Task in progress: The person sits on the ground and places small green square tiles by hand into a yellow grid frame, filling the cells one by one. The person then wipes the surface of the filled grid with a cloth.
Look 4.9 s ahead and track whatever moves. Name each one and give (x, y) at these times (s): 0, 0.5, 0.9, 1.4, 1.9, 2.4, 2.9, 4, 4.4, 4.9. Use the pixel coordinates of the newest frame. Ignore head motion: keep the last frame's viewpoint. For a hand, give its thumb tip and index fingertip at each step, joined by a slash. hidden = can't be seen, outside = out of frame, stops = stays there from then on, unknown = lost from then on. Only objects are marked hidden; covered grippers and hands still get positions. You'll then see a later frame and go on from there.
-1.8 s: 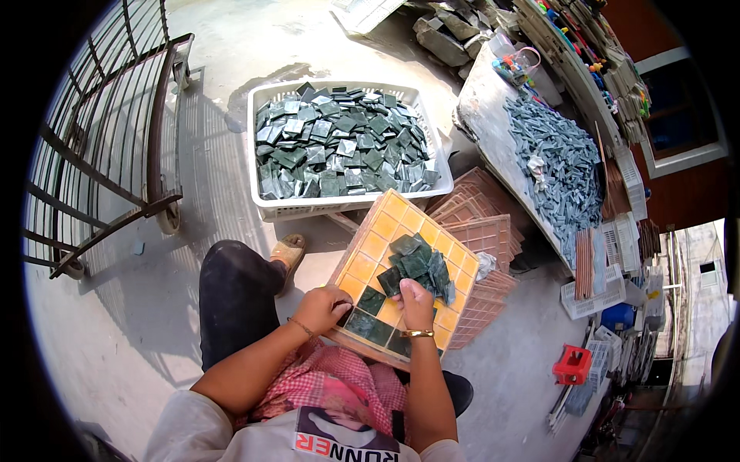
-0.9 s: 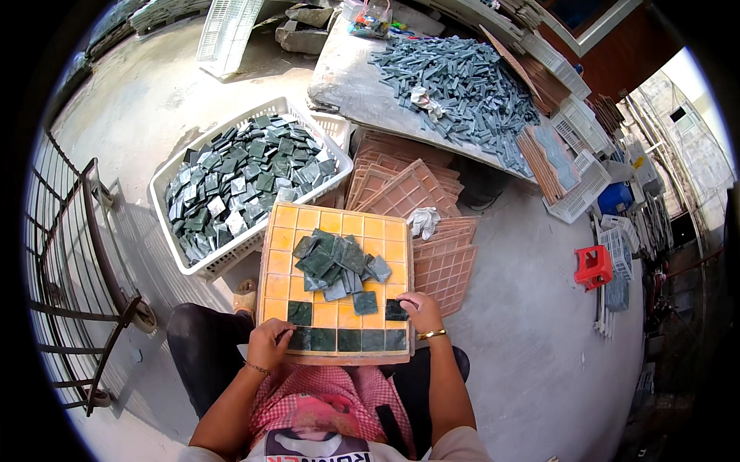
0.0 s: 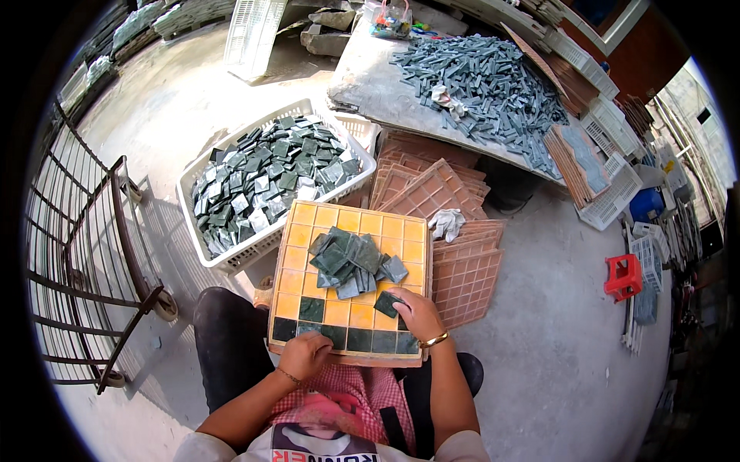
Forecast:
dark green square tile: hidden hidden hidden (313, 288) (317, 321) (339, 316) stops
dark green square tile: hidden hidden hidden (399, 263) (369, 313) (363, 316) stops
left hand: (329, 349)/(329, 347) (346, 299)/(350, 285) (362, 273)/(368, 246) (321, 305)/(312, 274) (319, 336)/(320, 308) (338, 325)/(340, 300) (337, 329)/(336, 310) (348, 373)/(354, 338) stops
right hand: (395, 307)/(392, 294) (391, 316)/(389, 300) (393, 284)/(405, 259) (408, 278)/(412, 263) (377, 312)/(377, 298) (377, 323)/(376, 307) (385, 311)/(387, 305) (392, 364)/(397, 354) (392, 350)/(392, 335) (393, 340)/(388, 328)

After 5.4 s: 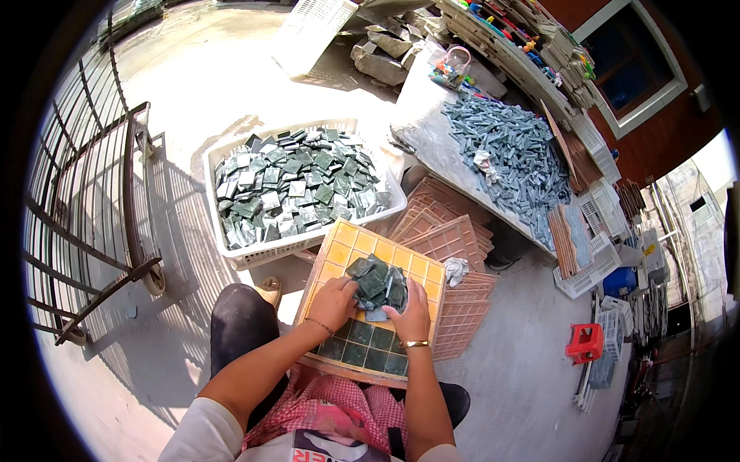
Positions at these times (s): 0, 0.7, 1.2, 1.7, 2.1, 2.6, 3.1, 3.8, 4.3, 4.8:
dark green square tile: (397, 295) (328, 321) (316, 318) stops
dark green square tile: hidden (366, 267) (313, 291) (325, 296) stops
dark green square tile: hidden hidden hidden hidden hidden hidden hidden (346, 307) (341, 280) (342, 279)
dark green square tile: hidden hidden hidden hidden hidden hidden hidden (379, 308) (376, 317) (397, 301)
left hand: (354, 305)/(356, 289) (351, 297)/(363, 273) (309, 306)/(318, 279) (319, 305)/(326, 286) (334, 301)/(339, 291) (356, 299)/(352, 294) (377, 326)/(370, 303) (343, 296)/(352, 291) (334, 276)/(338, 271) (335, 279)/(337, 269)
right hand: (387, 307)/(408, 283) (329, 336)/(339, 311) (322, 328)/(325, 306) (362, 323)/(375, 310) (380, 284)/(390, 274) (402, 282)/(407, 285) (390, 304)/(408, 294) (372, 317)/(393, 303) (389, 324)/(382, 322) (405, 306)/(407, 296)

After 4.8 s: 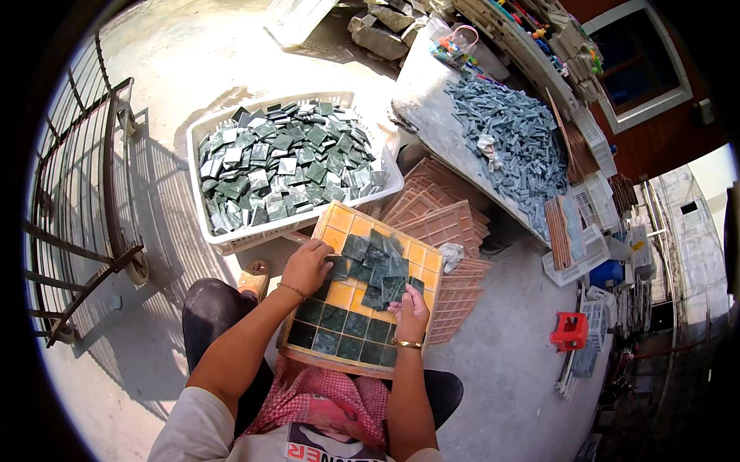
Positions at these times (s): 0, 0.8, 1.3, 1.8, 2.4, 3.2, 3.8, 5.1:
dark green square tile: (393, 289) (409, 286) (412, 299) (418, 302) (421, 315) hidden hidden hidden
dark green square tile: hidden (369, 277) (339, 300) (340, 300) (342, 299) (342, 300) (346, 300) (351, 300)
dark green square tile: hidden hidden hidden hidden (391, 298) (393, 301) (398, 314) hidden
left hand: (330, 266)/(332, 255) (359, 290)/(367, 264) (327, 310)/(341, 286) (328, 310)/(344, 286) (328, 309)/(345, 287) (331, 310)/(347, 286) (333, 309)/(348, 285) (342, 309)/(353, 284)
right hand: (401, 295)/(404, 284) (418, 289)/(420, 278) (404, 308)/(419, 292) (410, 308)/(416, 294) (423, 315)/(423, 305) (402, 313)/(405, 286) (410, 312)/(410, 303) (375, 313)/(383, 284)

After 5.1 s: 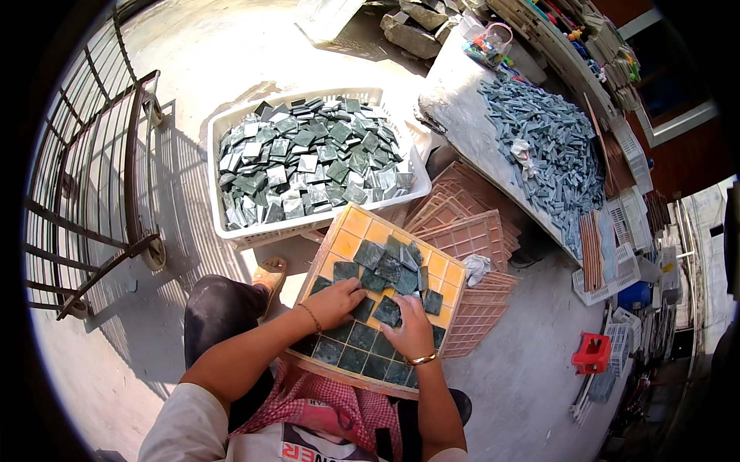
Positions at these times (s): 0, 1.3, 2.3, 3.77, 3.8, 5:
dark green square tile: (362, 308) (356, 218) (368, 222) (357, 222) stops
dark green square tile: hidden hidden (325, 178) (345, 246) stops
left hand: (352, 317)/(366, 292) (348, 224)/(351, 216) (314, 178)/(318, 171) (335, 257)/(343, 236) (336, 257)/(344, 236) (367, 293)/(375, 267)
right hand: (387, 325)/(398, 295) (466, 306)/(466, 289) (368, 238)/(375, 211) (351, 267)/(360, 240) (353, 266)/(362, 240) (381, 293)/(400, 269)

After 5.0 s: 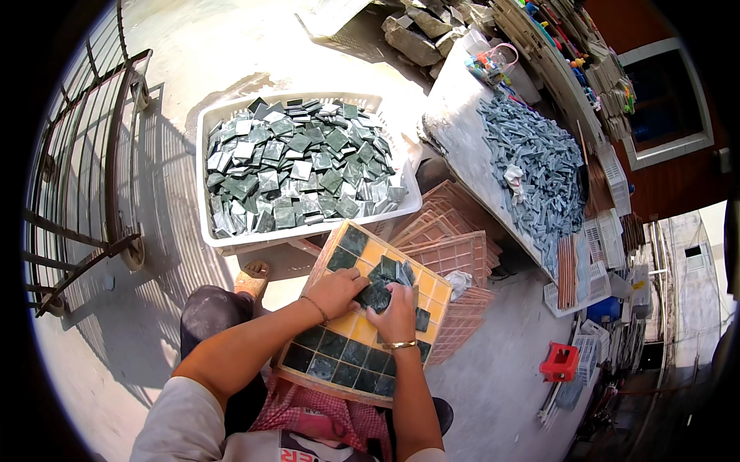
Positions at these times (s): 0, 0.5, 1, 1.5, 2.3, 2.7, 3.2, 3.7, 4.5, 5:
dark green square tile: (376, 296) (391, 321) (343, 327) (345, 322) hidden hidden hidden hidden (342, 319) (342, 319)
dark green square tile: hidden hidden hidden (370, 306) (387, 332) (382, 363) (376, 362) (381, 350) (389, 340) (383, 336)
left hand: (358, 310)/(367, 284) (357, 298)/(372, 277) (356, 290)/(367, 276) (333, 329)/(335, 320) (353, 342)/(368, 323) (355, 342)/(362, 322) (363, 335)/(369, 327) (365, 332)/(364, 326) (372, 348)/(376, 338) (368, 362)/(376, 347)
right hand: (371, 309)/(390, 287) (378, 334)/(396, 312) (344, 343)/(349, 323) (368, 322)/(381, 303) (386, 342)/(402, 331) (392, 353)/(390, 350) (394, 311)/(405, 297) (385, 354)/(392, 341) (396, 330)/(408, 301) (392, 335)/(409, 317)

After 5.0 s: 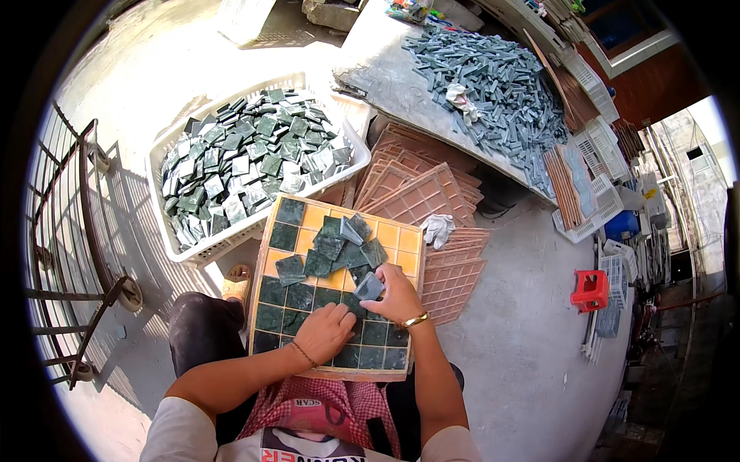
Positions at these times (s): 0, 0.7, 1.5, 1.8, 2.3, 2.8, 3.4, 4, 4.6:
gray-green square tile: (369, 288) (354, 305) (420, 266) (406, 283) (399, 286) stops
dark green square tile: hidden (342, 309) (334, 318) (335, 316) (353, 310) (394, 278) (398, 260) stops
dark green square tile: hidden (423, 278) (423, 278) (423, 278) (423, 278) (423, 278) (410, 280) (399, 297) (404, 312)
left hand: (349, 336)/(351, 317) (346, 319)/(346, 311) (327, 321)/(328, 319) (329, 318)/(330, 316) (347, 313)/(348, 311) (376, 295)/(378, 285) (363, 293)/(376, 264) (355, 313)/(349, 281) (363, 326)/(359, 293)
right hand: (367, 301)/(380, 277) (352, 322)/(364, 291) (431, 261)/(421, 261) (412, 274)/(414, 272) (400, 288)/(406, 268) (404, 278)/(403, 267) (404, 265)/(403, 254) (383, 287)/(421, 247) (396, 277)/(426, 251)

